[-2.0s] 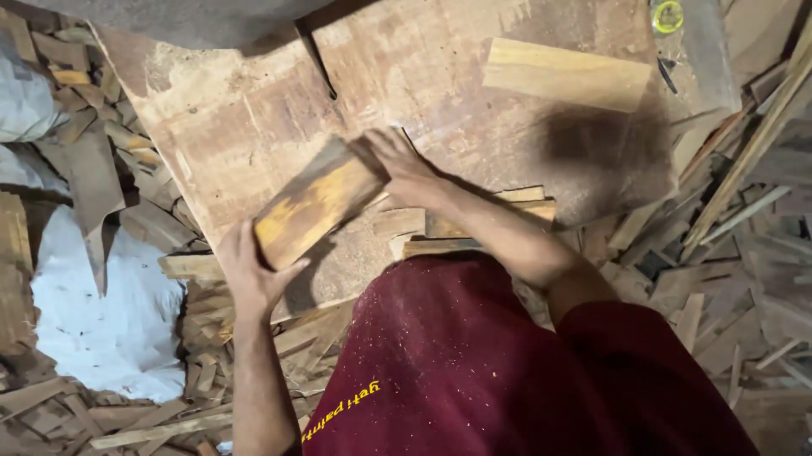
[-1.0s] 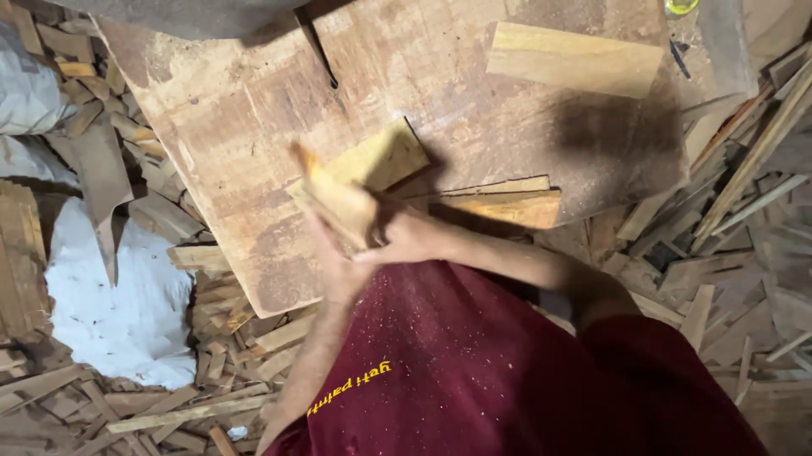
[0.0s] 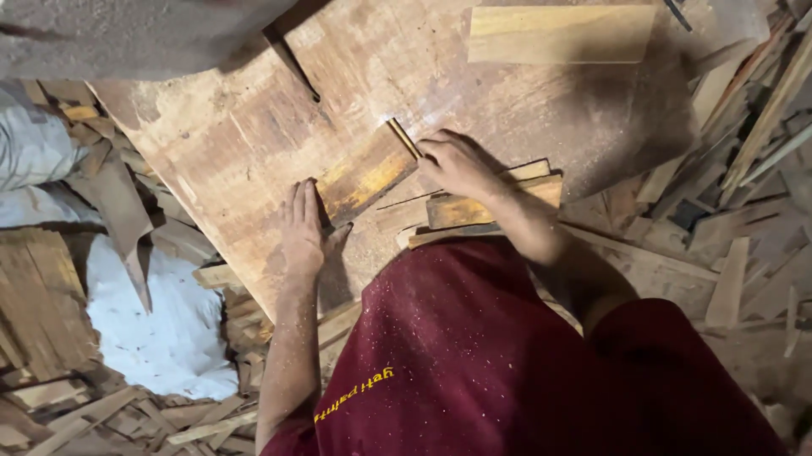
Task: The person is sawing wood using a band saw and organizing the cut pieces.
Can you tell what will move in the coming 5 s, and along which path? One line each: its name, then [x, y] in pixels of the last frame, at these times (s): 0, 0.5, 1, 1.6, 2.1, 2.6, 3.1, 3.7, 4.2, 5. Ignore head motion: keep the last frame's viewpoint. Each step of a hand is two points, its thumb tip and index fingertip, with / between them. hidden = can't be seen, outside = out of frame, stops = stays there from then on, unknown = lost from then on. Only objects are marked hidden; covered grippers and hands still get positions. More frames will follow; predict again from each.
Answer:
stack of yellow planks with dark bark edge: [365, 175] [368, 167] [351, 171] [347, 179] [368, 152] [371, 154] [364, 190] [352, 184] [348, 152] [354, 147]
pale flat template board: [561, 34] [561, 34] [447, 76] [341, 159] [367, 132] [373, 134] [328, 186] [322, 189] [335, 142] [337, 134]
left hand: [348, 227]/[307, 181] [349, 221]/[307, 169] [335, 230]/[288, 173] [329, 211]/[286, 191] [315, 199]/[290, 183] [309, 203]/[291, 186] [323, 218]/[320, 202] [347, 229]/[315, 219] [385, 132]/[354, 98] [389, 108]/[366, 75]
right hand: [420, 159]/[416, 145] [435, 147]/[430, 138] [467, 110]/[474, 51] [352, 186]/[327, 132] [422, 136]/[432, 102] [431, 132]/[437, 106] [388, 191]/[364, 126] [403, 165]/[354, 114] [397, 149]/[356, 92] [399, 141]/[354, 86]

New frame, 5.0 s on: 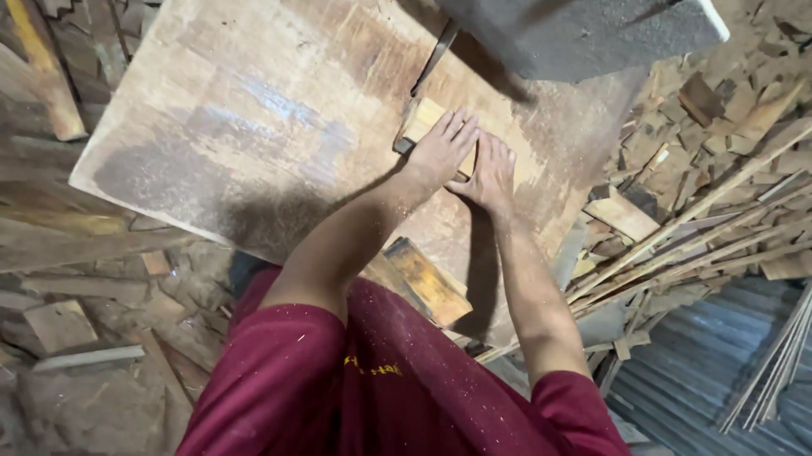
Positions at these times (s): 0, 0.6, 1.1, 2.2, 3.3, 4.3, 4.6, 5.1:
stack of yellow planks with dark bark edge: [407, 139] [408, 140] [408, 139] [403, 142] [408, 138] [404, 148] [375, 220] [411, 241]
pale flat template board: [434, 128] [433, 123] [431, 120] [428, 125] [429, 114] [425, 127] [393, 198] [420, 223]
left hand: [459, 158]/[476, 129] [462, 157]/[478, 126] [463, 155]/[479, 124] [458, 160]/[476, 126] [456, 164]/[475, 123] [450, 173]/[463, 139] [421, 238]/[433, 204] [380, 296]/[374, 257]
right hand: [444, 183]/[481, 130] [446, 182]/[483, 128] [446, 179]/[481, 126] [444, 182]/[479, 130] [443, 176]/[478, 122] [433, 187]/[467, 144] [415, 248]/[442, 200] [423, 264]/[447, 217]

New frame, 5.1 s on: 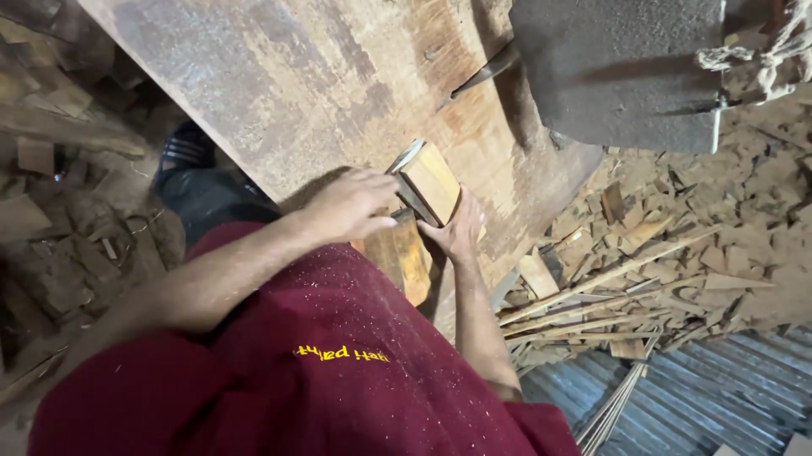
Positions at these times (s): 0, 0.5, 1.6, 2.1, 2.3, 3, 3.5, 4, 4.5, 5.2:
stack of yellow planks with dark bark edge: [416, 196] [434, 190] [413, 146] [414, 156] [414, 149] [414, 145] [417, 141] [420, 137] [423, 129] [433, 124]
pale flat template board: [433, 181] [447, 173] [440, 135] [440, 143] [442, 136] [442, 132] [445, 128] [449, 122] [452, 114] [462, 113]
left hand: [391, 230]/[397, 189] [420, 234]/[432, 193] [452, 180]/[473, 152] [453, 190]/[475, 156] [455, 185]/[476, 153] [455, 182]/[477, 149] [457, 175]/[479, 147] [460, 170]/[482, 144] [463, 161]/[485, 136] [466, 161]/[490, 136]
right hand: [420, 223]/[462, 183] [430, 217]/[471, 177] [434, 193]/[478, 154] [434, 199]/[479, 159] [436, 194]/[481, 155] [436, 193]/[481, 150] [436, 190]/[482, 148] [439, 186]/[485, 145] [441, 176]/[490, 138] [446, 175]/[497, 136]

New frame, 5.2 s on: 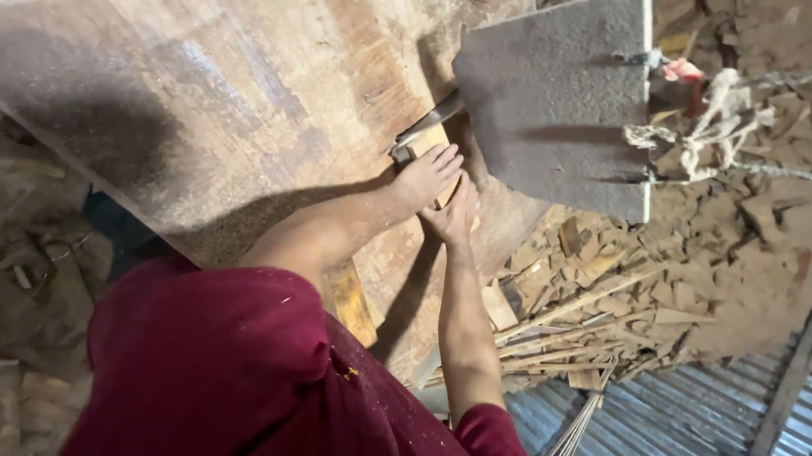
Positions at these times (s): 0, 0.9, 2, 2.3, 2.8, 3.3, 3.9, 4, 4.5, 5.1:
stack of yellow planks with dark bark edge: [403, 153] [398, 145] [379, 202] [363, 178] [304, 158] [345, 168] [285, 186] [245, 213] hidden hidden
pale flat template board: [431, 144] [424, 137] [371, 165] [372, 152] [369, 172] [427, 264] hidden hidden hidden hidden
left hand: [434, 190]/[458, 167] [428, 184]/[455, 160] [364, 156]/[362, 131] [331, 112]/[321, 94] [285, 88]/[275, 89] [322, 133]/[317, 97] [204, 191]/[168, 164] [157, 236]/[155, 210] unknown
right hand: [416, 203]/[464, 167] [412, 194]/[460, 161] [421, 230]/[428, 217] [418, 215]/[422, 199] [412, 232]/[452, 200] [443, 312]/[467, 309] [366, 184]/[382, 155] [343, 190]/[348, 159] [326, 182]/[336, 159] [357, 176]/[361, 159]

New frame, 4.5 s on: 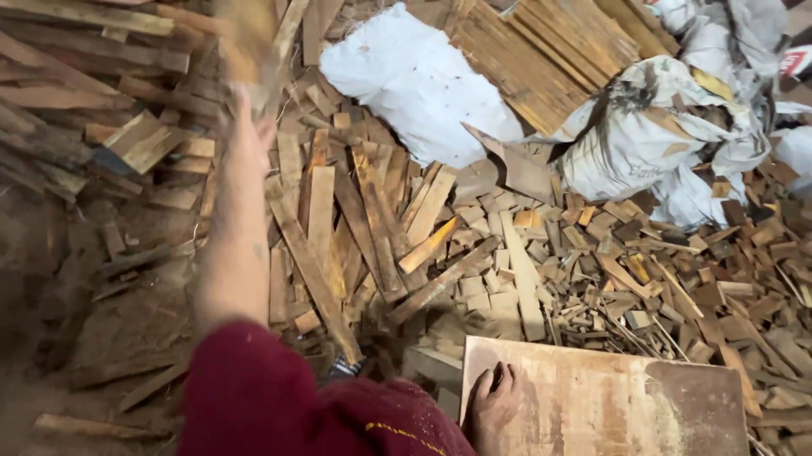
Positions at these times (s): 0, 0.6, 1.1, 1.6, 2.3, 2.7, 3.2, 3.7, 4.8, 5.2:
left hand: [240, 92]/[233, 100] [471, 386]/[476, 365] [438, 454]/[457, 428] outside outside outside outside outside outside outside
right hand: [490, 370]/[504, 362] [512, 379]/[520, 372] outside outside outside outside outside outside outside outside

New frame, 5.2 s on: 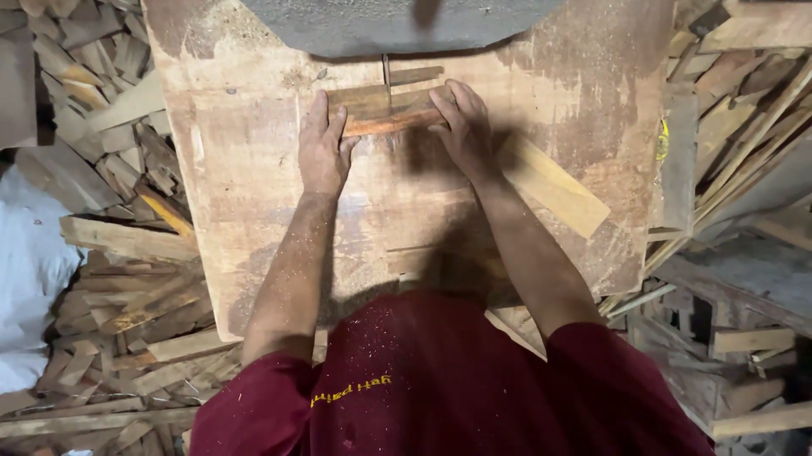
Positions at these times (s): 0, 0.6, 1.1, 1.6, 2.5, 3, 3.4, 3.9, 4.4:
brown plank with orange edge: [387, 110] [383, 107] [340, 208] [210, 241] hidden hidden hidden hidden hidden
orange plank with dark stains: [467, 272] [467, 272] [467, 272] [467, 272] [522, 271] [414, 180] [425, 169] [427, 145] [423, 105]
left hand: [358, 142]/[344, 111] [355, 141]/[339, 108] [340, 240]/[321, 208] [191, 261]/[196, 237] [467, 299]/[482, 255] [377, 221]/[371, 181] [386, 209]/[385, 165] [387, 185]/[386, 139] [383, 150]/[378, 102]
right hand: [431, 128]/[434, 91] [432, 126]/[437, 87] [455, 56]/[451, 49] [543, 230]/[556, 208] [632, 286]/[630, 280] [521, 186]/[542, 149] [457, 188]/[472, 153] [461, 168]/[477, 132] [456, 122]/[477, 85]

